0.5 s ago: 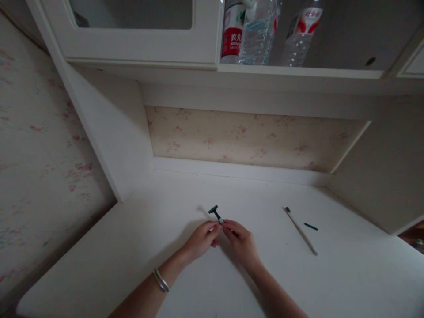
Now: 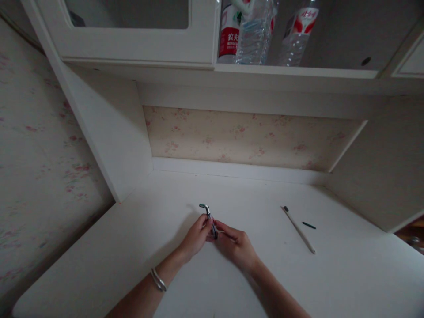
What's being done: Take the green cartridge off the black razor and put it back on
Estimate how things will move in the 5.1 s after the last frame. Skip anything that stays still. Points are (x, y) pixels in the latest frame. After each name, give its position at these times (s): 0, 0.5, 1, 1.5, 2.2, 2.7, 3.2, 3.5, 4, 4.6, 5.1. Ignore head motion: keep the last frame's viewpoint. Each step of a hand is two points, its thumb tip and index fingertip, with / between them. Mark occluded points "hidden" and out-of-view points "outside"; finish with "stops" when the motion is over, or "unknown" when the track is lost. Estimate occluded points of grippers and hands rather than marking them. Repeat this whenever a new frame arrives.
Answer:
black and silver razor handle: (211, 223) (174, 196) (169, 198) stops
white toothbrush: (299, 230) (292, 221) (255, 212) (189, 199) (171, 200) stops
green razor cartridge: (203, 206) (173, 184) (176, 188) (173, 190) stops
green razor cartridge: (309, 225) (309, 225) (309, 225) (309, 225) (309, 225) (309, 225) (269, 213) (247, 207) (214, 197) (181, 194) (179, 198)
left hand: (213, 219)/(214, 223) (177, 205)/(177, 200) (166, 205)/(168, 200) (166, 206)/(169, 201) (167, 204)/(169, 202) (171, 206)/(171, 204) (172, 207)/(171, 205) (172, 206)/(170, 203) (170, 206)/(169, 203) (168, 206)/(169, 202) (198, 215)/(199, 219)
right hand: (221, 233)/(215, 221) (292, 225)/(294, 217) (262, 222)/(253, 217) (193, 207)/(189, 201) (186, 203)/(186, 205) (294, 210)/(298, 214) (303, 222)/(315, 224) (301, 221)/(310, 223) (211, 203)/(214, 192) (177, 201)/(180, 188) (202, 232)/(202, 237)

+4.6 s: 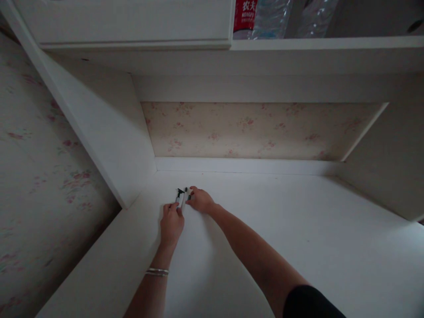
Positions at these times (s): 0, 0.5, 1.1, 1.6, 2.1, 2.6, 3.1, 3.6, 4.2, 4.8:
left hand: (178, 209)/(179, 205) (214, 219)/(215, 223) (245, 244)/(241, 255) stops
right hand: (187, 203)/(189, 189) (221, 237)/(220, 243) (235, 264)/(234, 264) (236, 264)/(234, 265) (236, 263)/(233, 265) (236, 264)/(232, 266) (236, 264)/(232, 265) (237, 265)/(232, 267) (238, 263)/(234, 266) (237, 261)/(234, 265)

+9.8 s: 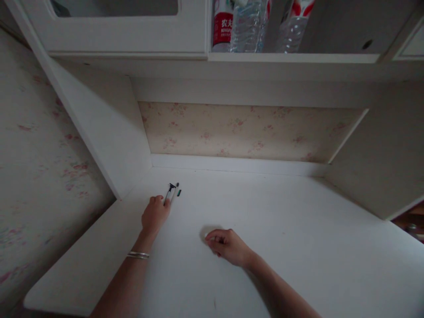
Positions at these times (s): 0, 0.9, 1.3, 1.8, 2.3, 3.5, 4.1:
black and silver razor handle: (168, 194) (200, 197) (222, 216) (227, 226) (222, 240) (224, 247) (223, 245)
green razor cartridge: (172, 185) (203, 178) (232, 198) (225, 203) (212, 219) (212, 230) (212, 227)
left hand: (167, 199)/(162, 198) (195, 203)/(200, 211) (214, 221)/(216, 236) (209, 216)/(213, 217) (206, 223)/(217, 215) (210, 233)/(220, 226) (212, 235)/(220, 227)
right hand: (208, 243)/(206, 245) (214, 224)/(210, 223) (231, 214)/(219, 213) (230, 214)/(222, 217) (219, 224)/(217, 240) (218, 229)/(222, 250) (218, 228)/(221, 249)

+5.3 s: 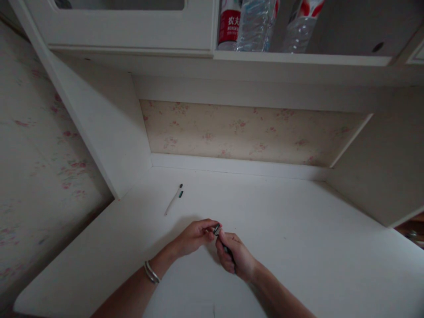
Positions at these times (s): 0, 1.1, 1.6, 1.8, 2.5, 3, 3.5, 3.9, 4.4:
black and silver razor handle: (226, 248) (228, 233) (232, 216) (230, 212) (220, 207) (220, 213) stops
green razor cartridge: (215, 229) (207, 214) (210, 220) (211, 221) (210, 221) (210, 223) (213, 226) (216, 228) (221, 230)
left hand: (215, 236)/(222, 228) (208, 217)/(211, 213) (216, 227)/(211, 217) (217, 230)/(211, 217) (216, 230)/(210, 216) (217, 232)/(211, 217) (218, 237)/(214, 222) (220, 242)/(217, 222) (212, 230)/(220, 221)
right hand: (220, 230)/(222, 251) (222, 230)/(217, 220) (230, 217)/(231, 215) (231, 212)/(229, 211) (220, 208)/(220, 206) (221, 219)/(220, 224) (216, 225)/(217, 234) (217, 226)/(217, 234) (221, 226)/(220, 234)

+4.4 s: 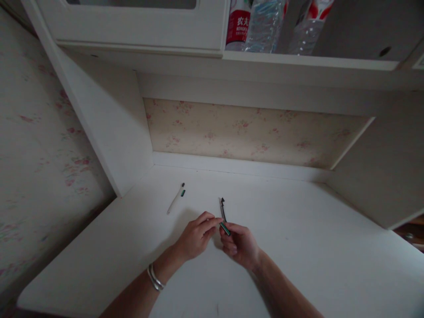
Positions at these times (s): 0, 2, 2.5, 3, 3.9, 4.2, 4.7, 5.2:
white toothbrush: (176, 198) hidden (222, 209) (232, 214) (215, 224) (219, 222) stops
green razor cartridge: (225, 229) (206, 208) stops
left hand: (216, 229)/(224, 221) (198, 211)/(201, 206) (200, 211)/(203, 208) stops

